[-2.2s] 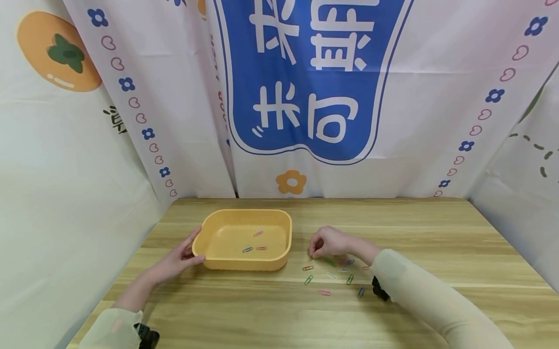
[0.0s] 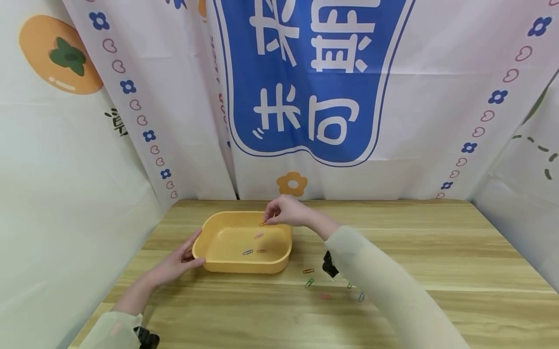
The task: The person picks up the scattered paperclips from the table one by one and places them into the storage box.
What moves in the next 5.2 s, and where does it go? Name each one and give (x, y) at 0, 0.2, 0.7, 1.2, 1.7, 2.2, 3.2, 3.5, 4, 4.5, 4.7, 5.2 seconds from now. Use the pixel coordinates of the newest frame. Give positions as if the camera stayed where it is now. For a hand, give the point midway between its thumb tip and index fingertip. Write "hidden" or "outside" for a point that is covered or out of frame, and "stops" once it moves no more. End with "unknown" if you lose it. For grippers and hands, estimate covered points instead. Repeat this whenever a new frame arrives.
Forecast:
red paperclip: (262, 224) (258, 221) (254, 229) (251, 239) stops
red paperclip: (308, 270) (308, 270) (308, 270) (308, 270) (308, 270) (308, 270) (308, 270) (307, 270) (308, 272) (308, 269) (309, 266) (307, 253)
right hand: (259, 223) (254, 221) (250, 227) (245, 237) (256, 231) (286, 234) (302, 270) (302, 271) (302, 271) (302, 269) (303, 265) (302, 251)

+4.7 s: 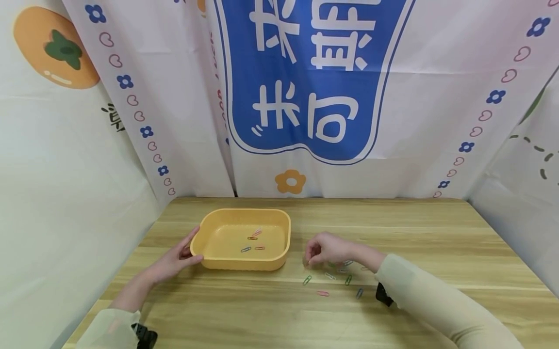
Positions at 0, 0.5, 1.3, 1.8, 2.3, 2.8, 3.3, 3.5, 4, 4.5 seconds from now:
red paperclip: (307, 264) (305, 250) (282, 233) (259, 219) (243, 219) (233, 227) (239, 236) (241, 241) stops
right hand: (301, 263) (301, 249) (277, 231) (256, 218) (239, 217) (230, 226) (233, 234) (233, 233) (249, 224) (276, 222)

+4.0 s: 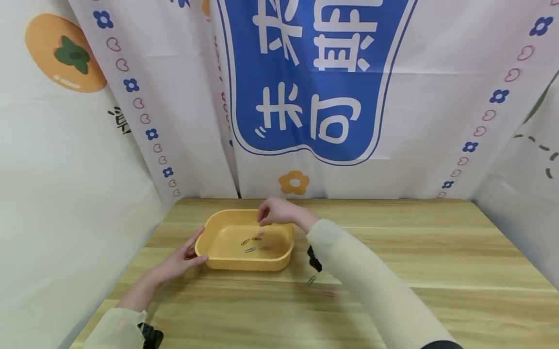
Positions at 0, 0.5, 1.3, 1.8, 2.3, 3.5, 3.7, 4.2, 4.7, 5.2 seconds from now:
red paperclip: (331, 245) (331, 245) (331, 245) (331, 245) (332, 245) (330, 246) (330, 246) (331, 246) (331, 239) (326, 234)
right hand: (253, 224) (280, 222) (323, 235) (325, 242) (325, 243) (326, 244) (326, 244) (325, 244) (327, 238) (321, 234)

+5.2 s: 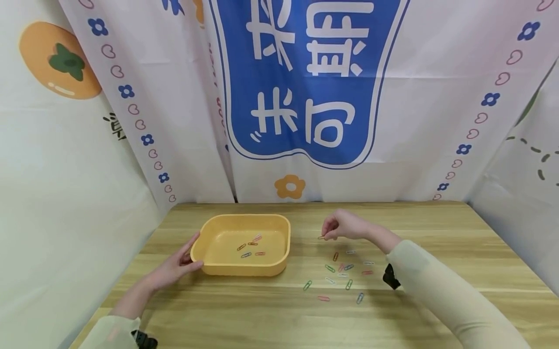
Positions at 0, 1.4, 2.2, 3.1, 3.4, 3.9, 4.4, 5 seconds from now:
red paperclip: (321, 238) (283, 216) (256, 224) (247, 237) (253, 247) stops
right hand: (317, 238) (277, 216) (249, 223) (242, 237) (245, 232) (266, 224) (307, 237) (342, 250)

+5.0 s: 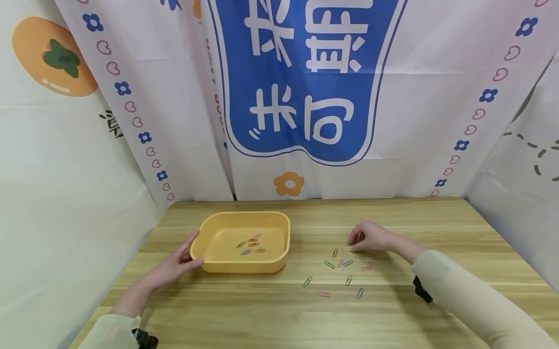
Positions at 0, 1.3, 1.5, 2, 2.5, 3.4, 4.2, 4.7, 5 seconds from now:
white paperclip: (351, 248) (349, 248) (348, 248) (348, 247) (340, 232) (299, 215) (265, 217) (257, 223) (256, 224)
right hand: (342, 246) (344, 248) (343, 248) (342, 247) (334, 232) (294, 217) (259, 218) (251, 223) (250, 225)

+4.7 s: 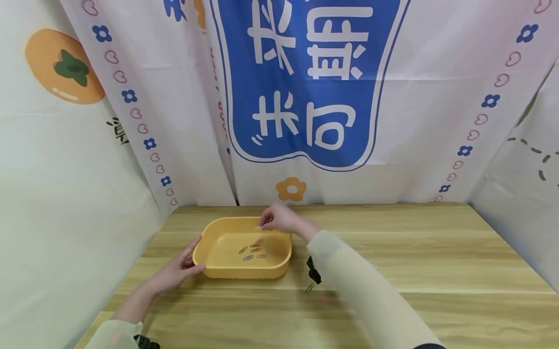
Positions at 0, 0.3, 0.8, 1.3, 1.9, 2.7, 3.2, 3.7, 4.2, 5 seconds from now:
white paperclip: (259, 228) (258, 229) (255, 231) (269, 245) stops
right hand: (254, 228) (252, 230) (249, 231) (254, 228) (282, 228) (304, 272) (303, 283) stops

